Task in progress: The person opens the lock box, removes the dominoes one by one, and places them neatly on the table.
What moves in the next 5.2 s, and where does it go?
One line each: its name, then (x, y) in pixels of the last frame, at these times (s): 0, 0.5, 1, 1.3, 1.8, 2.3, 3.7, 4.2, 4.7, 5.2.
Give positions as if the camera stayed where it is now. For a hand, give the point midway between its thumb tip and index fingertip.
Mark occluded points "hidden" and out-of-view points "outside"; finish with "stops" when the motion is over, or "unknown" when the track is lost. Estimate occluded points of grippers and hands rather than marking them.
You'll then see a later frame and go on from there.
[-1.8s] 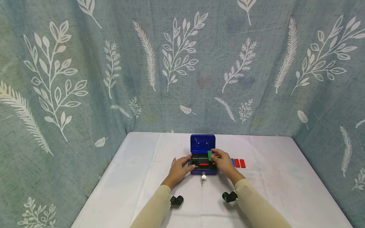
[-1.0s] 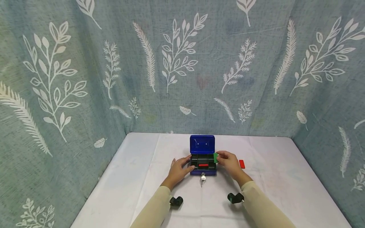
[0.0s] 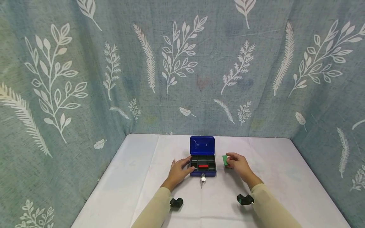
green domino: (225, 160) (232, 162) (237, 163) (240, 163) (246, 163) stops
right hand: (219, 156) (226, 158) (231, 160) (234, 160) (239, 160) (241, 161) (243, 163) stops

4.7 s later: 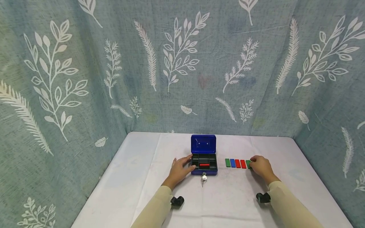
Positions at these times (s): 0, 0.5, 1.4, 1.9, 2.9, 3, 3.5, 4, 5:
right hand: (244, 163) (243, 164) (243, 164) (243, 161) (231, 159) (230, 159) (224, 160) (216, 159) (202, 161)

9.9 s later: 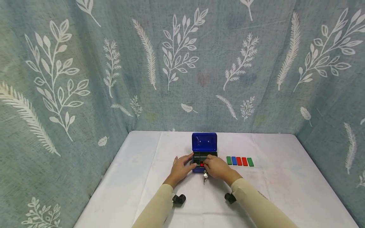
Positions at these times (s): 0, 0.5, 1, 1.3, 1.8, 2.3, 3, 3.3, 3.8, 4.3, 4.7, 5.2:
red domino: (203, 165) (203, 165) (203, 165) (203, 165) (203, 165) (203, 163) (204, 160) (205, 159) (207, 159) (209, 158) (211, 157) (213, 157)
right hand: (197, 165) (197, 165) (196, 165) (195, 165) (195, 165) (196, 162) (196, 158) (198, 157) (200, 156) (202, 154) (204, 153) (206, 153)

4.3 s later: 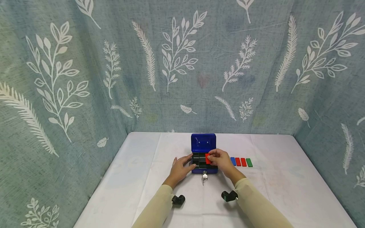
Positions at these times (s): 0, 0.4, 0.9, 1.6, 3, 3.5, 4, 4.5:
red domino: (208, 158) (210, 158) (212, 158) (218, 159) (239, 159) (244, 160) (249, 160) (252, 160)
right hand: (201, 155) (203, 153) (205, 153) (212, 154) (232, 154) (237, 155) (241, 155) (244, 156)

